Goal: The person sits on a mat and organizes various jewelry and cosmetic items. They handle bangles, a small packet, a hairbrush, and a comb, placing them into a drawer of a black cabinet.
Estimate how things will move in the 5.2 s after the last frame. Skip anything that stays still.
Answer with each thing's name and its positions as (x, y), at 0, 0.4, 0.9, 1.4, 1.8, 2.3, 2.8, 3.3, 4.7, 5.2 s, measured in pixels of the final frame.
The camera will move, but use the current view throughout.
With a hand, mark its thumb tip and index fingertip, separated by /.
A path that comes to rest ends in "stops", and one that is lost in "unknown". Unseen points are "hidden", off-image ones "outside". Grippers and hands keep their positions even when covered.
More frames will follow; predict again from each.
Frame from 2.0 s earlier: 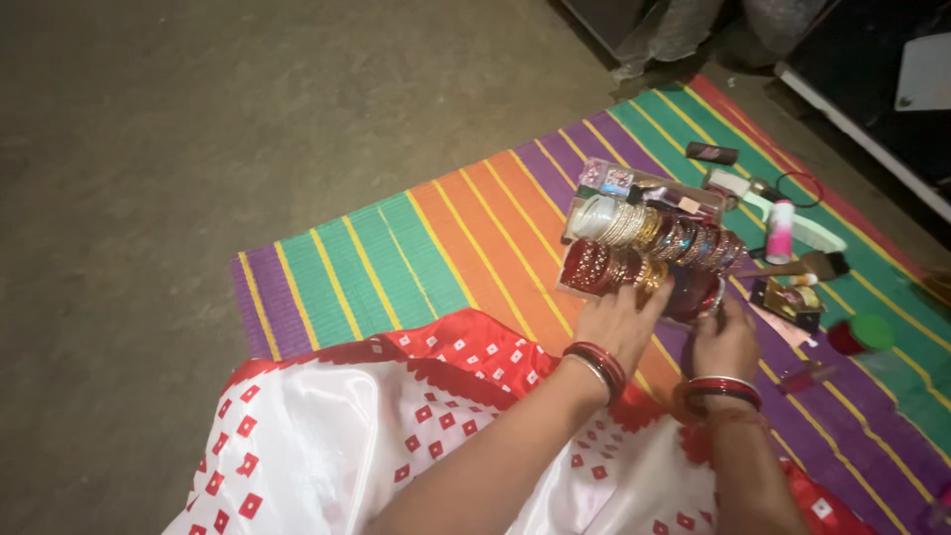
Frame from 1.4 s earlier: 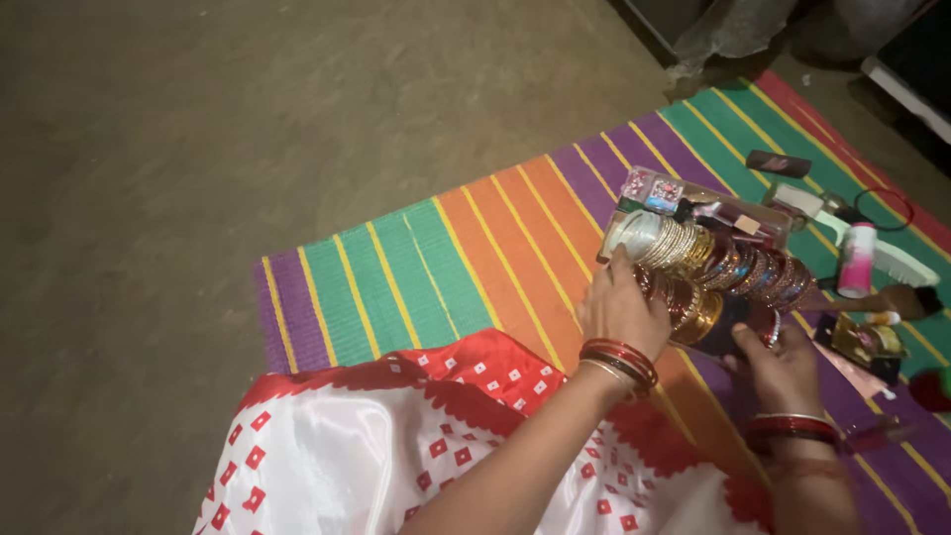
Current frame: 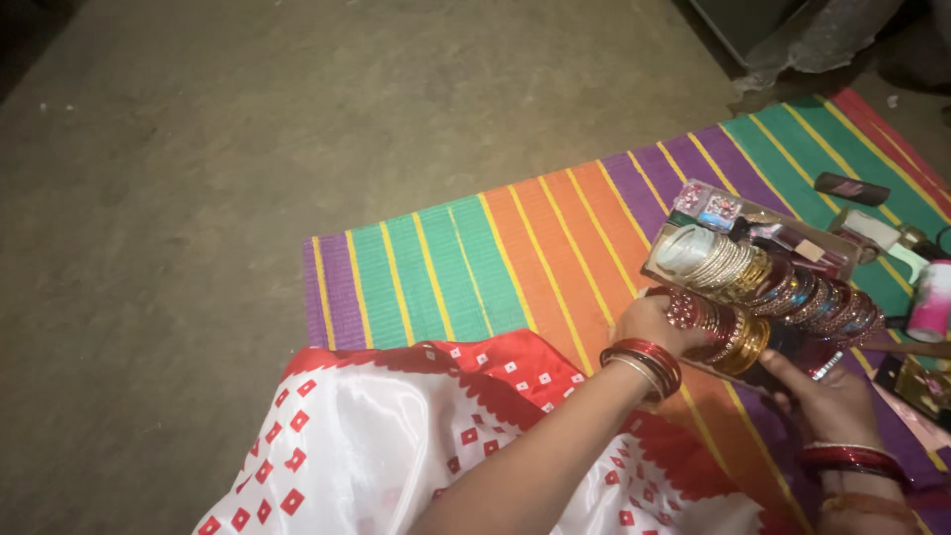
row of red, gold and dark bangles: (747, 342) (747, 345) (760, 347) (741, 340) (740, 338) (739, 338) (740, 341) (744, 338) (734, 324) (705, 314)
left hand: (712, 339)/(689, 313) (707, 346)/(693, 318) (707, 341)/(685, 316) (704, 337)/(685, 310) (712, 338)/(704, 316) (712, 341)/(713, 319) (712, 340)/(709, 313) (709, 334)/(687, 302) (628, 294)/(628, 291) (639, 299)/(621, 298)
right hand: (771, 356)/(776, 362) (764, 358)/(782, 379) (797, 347)/(805, 347) (789, 350)/(788, 343) (775, 354)/(784, 345) (777, 353)/(781, 350) (777, 354)/(783, 342) (793, 354)/(792, 346) (828, 359)/(804, 367) (776, 351)/(792, 337)

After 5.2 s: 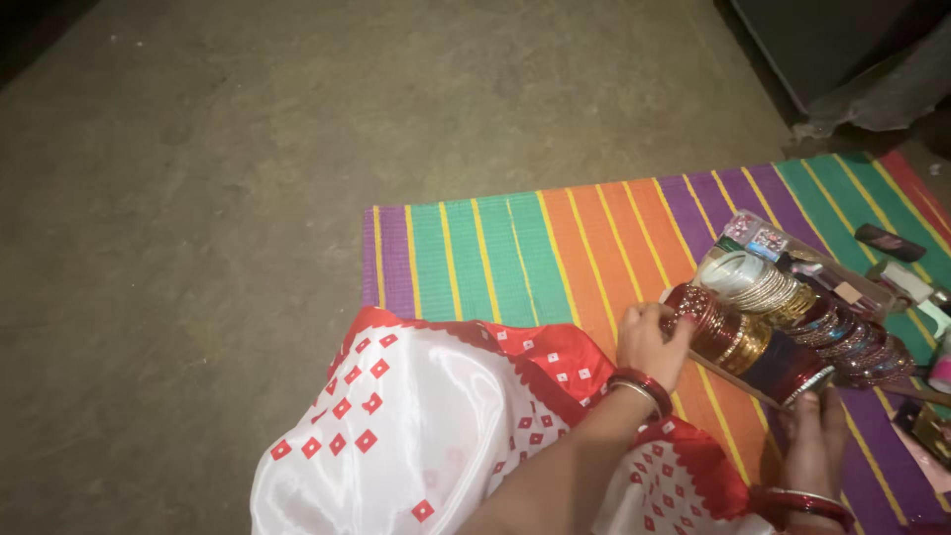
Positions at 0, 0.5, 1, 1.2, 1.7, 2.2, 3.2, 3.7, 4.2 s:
left hand: (690, 319)/(670, 316) (699, 319)/(672, 306) (709, 321)/(672, 293) (726, 338)/(681, 285) (727, 337)/(681, 287) (729, 344)/(674, 275) (725, 347)/(719, 277) (737, 368)/(758, 314) (755, 380)/(768, 330)
right hand: (810, 394)/(826, 385) (797, 398)/(826, 376) (734, 385)/(770, 338) (707, 375)/(742, 333) (707, 376)/(747, 331) (711, 376)/(752, 335) (717, 378)/(761, 342) (738, 384)/(798, 346) (750, 385)/(802, 353)

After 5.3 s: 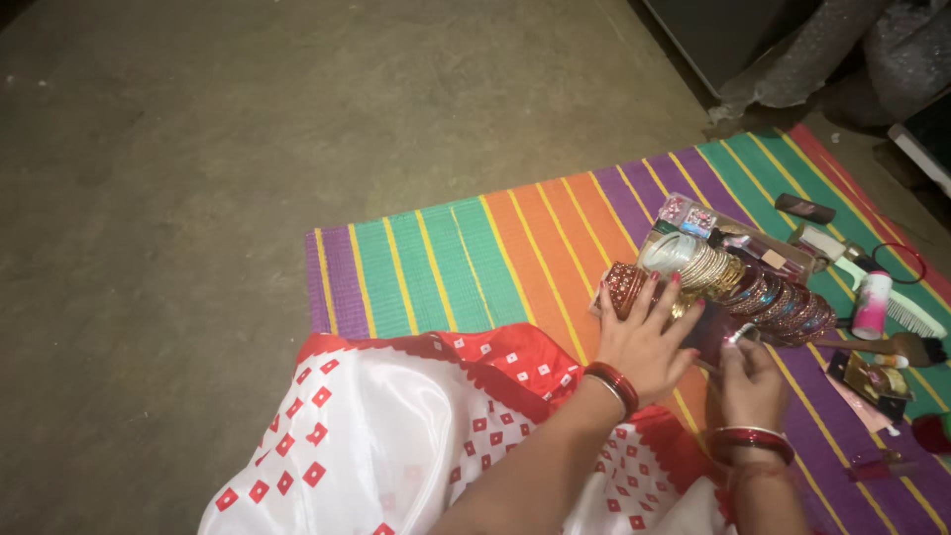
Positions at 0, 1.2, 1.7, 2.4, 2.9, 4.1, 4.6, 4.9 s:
left hand: (693, 352)/(698, 302) (695, 357)/(708, 311) (694, 359)/(706, 305) (686, 362)/(697, 297) (669, 355)/(686, 298) (665, 335)/(673, 282) (631, 291)/(603, 258) (625, 285)/(610, 253)
right hand: (729, 348)/(729, 346) (710, 347)/(709, 338) (708, 345)/(714, 331) (715, 349)/(765, 322) (671, 350)/(706, 303) (667, 354)/(703, 307) (740, 354)/(743, 357) (740, 354)/(740, 353)

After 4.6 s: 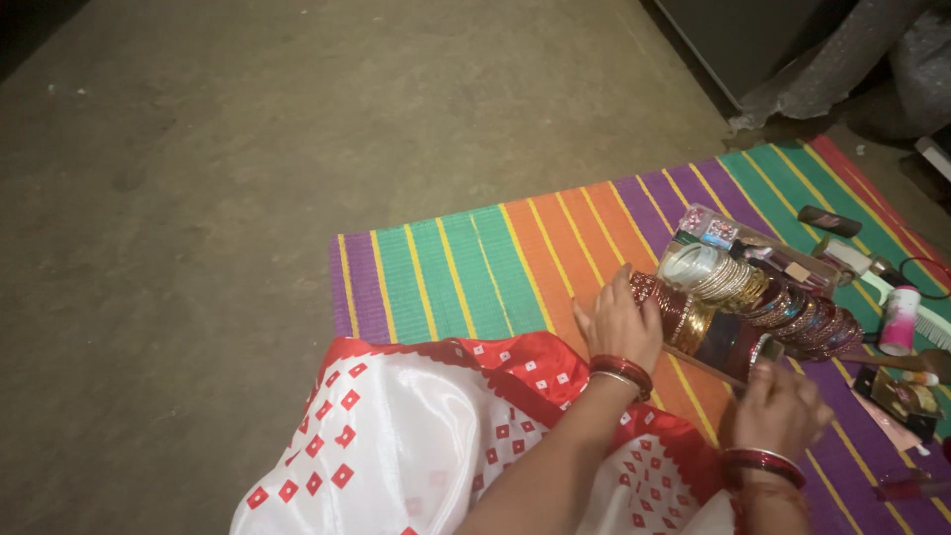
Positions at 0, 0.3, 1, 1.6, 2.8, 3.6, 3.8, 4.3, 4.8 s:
row of red, gold and dark bangles: (694, 325) (697, 323) (701, 325) (703, 325) (719, 327) stops
row of silver, gold and multicolored bangles: (762, 296) (762, 296) (762, 296) (762, 296) (762, 296) (762, 296) (765, 307) (759, 298) (745, 287)
left hand: (651, 299)/(623, 265) (645, 293)/(629, 261) (650, 296)/(638, 268) (654, 296)/(631, 262) (713, 325)/(707, 256) (741, 347)/(741, 281) (745, 357)/(744, 292) stops
right hand: (763, 365)/(765, 368) (762, 365)/(762, 364) (765, 369)/(764, 366) (765, 370)/(770, 364) (734, 340)/(787, 297) (783, 338)/(869, 322) (820, 339)/(879, 342) (790, 337)/(862, 327) (774, 340)/(839, 321)

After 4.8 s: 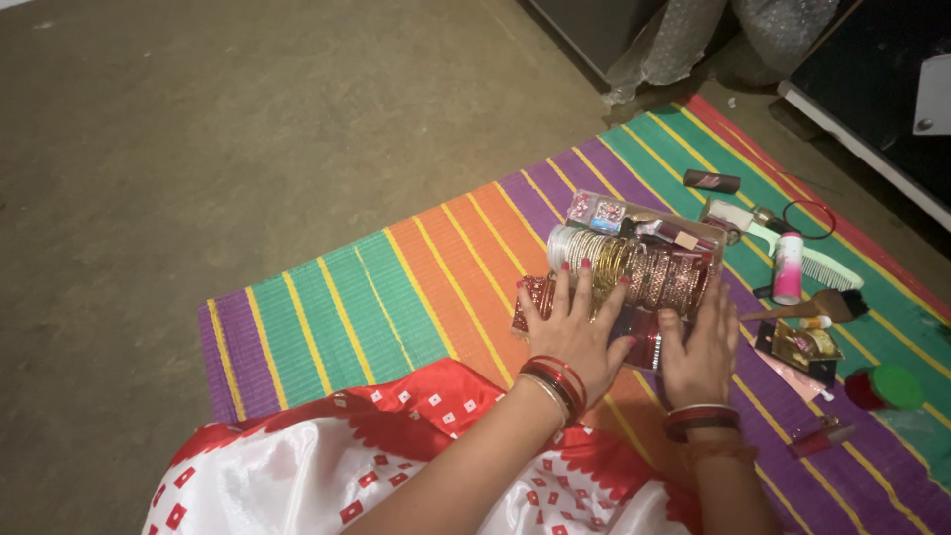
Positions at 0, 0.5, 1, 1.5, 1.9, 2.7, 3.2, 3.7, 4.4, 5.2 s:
bunch of small gold, black and pink packets: (796, 352) (796, 352) (796, 352) (796, 352) (796, 352) (789, 340) (772, 333) (712, 320) (632, 315) (638, 313)
left hand: (631, 340)/(622, 279) (624, 342)/(617, 281) (570, 302)/(523, 254) (552, 296)/(515, 275) (607, 329)/(569, 260) (722, 369)/(720, 298) (721, 385)/(724, 319) (647, 298)/(679, 331) (614, 323)/(620, 292) (616, 305)/(629, 279)
right hand: (664, 312)/(718, 280) (659, 324)/(718, 279) (650, 347)/(705, 332) (639, 356)/(680, 341) (636, 358)/(710, 319) (771, 360)/(808, 325) (751, 348)/(793, 321) (745, 336)/(744, 312) (624, 346)/(652, 316) (654, 345)/(669, 316)

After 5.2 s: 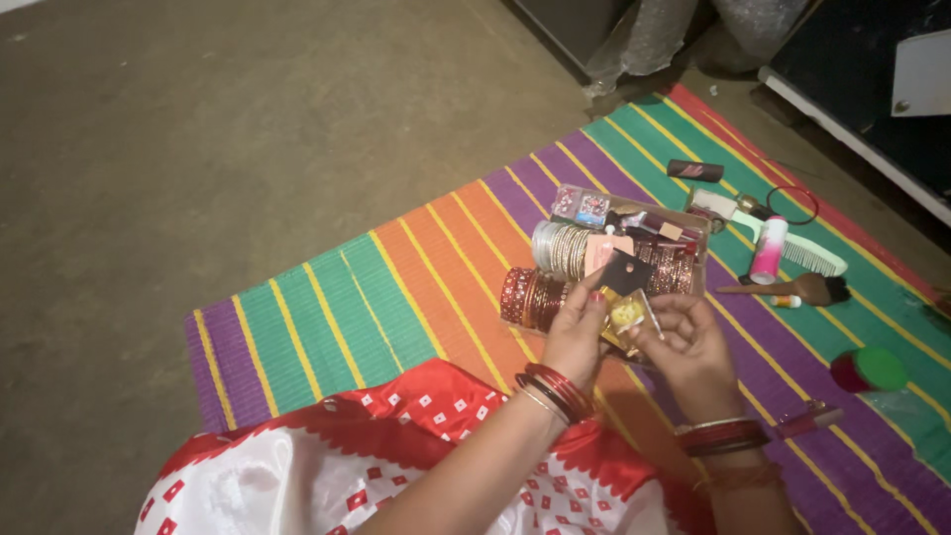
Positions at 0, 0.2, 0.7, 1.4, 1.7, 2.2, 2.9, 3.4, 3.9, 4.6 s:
bunch of small gold, black and pink packets: (624, 302) (621, 308) (628, 313) (627, 311) (665, 315) (647, 303) (662, 304) (635, 292) (629, 299) (656, 304)
left hand: (602, 295)/(614, 268) (589, 291)/(606, 271) (599, 296)/(608, 280) (610, 305)/(604, 277) (590, 278)/(607, 278) (640, 333)/(642, 363) (613, 297)/(608, 285) (624, 311)/(633, 293) (628, 319)/(632, 285) (635, 324)/(631, 305)
right hand: (641, 333)/(655, 304) (627, 337)/(639, 315) (637, 330)/(646, 319) (634, 325)/(673, 299) (680, 321)/(689, 318) (660, 322)/(660, 297) (674, 313)/(669, 283) (630, 326)/(641, 292) (657, 311)/(674, 275) (662, 307)/(654, 288)

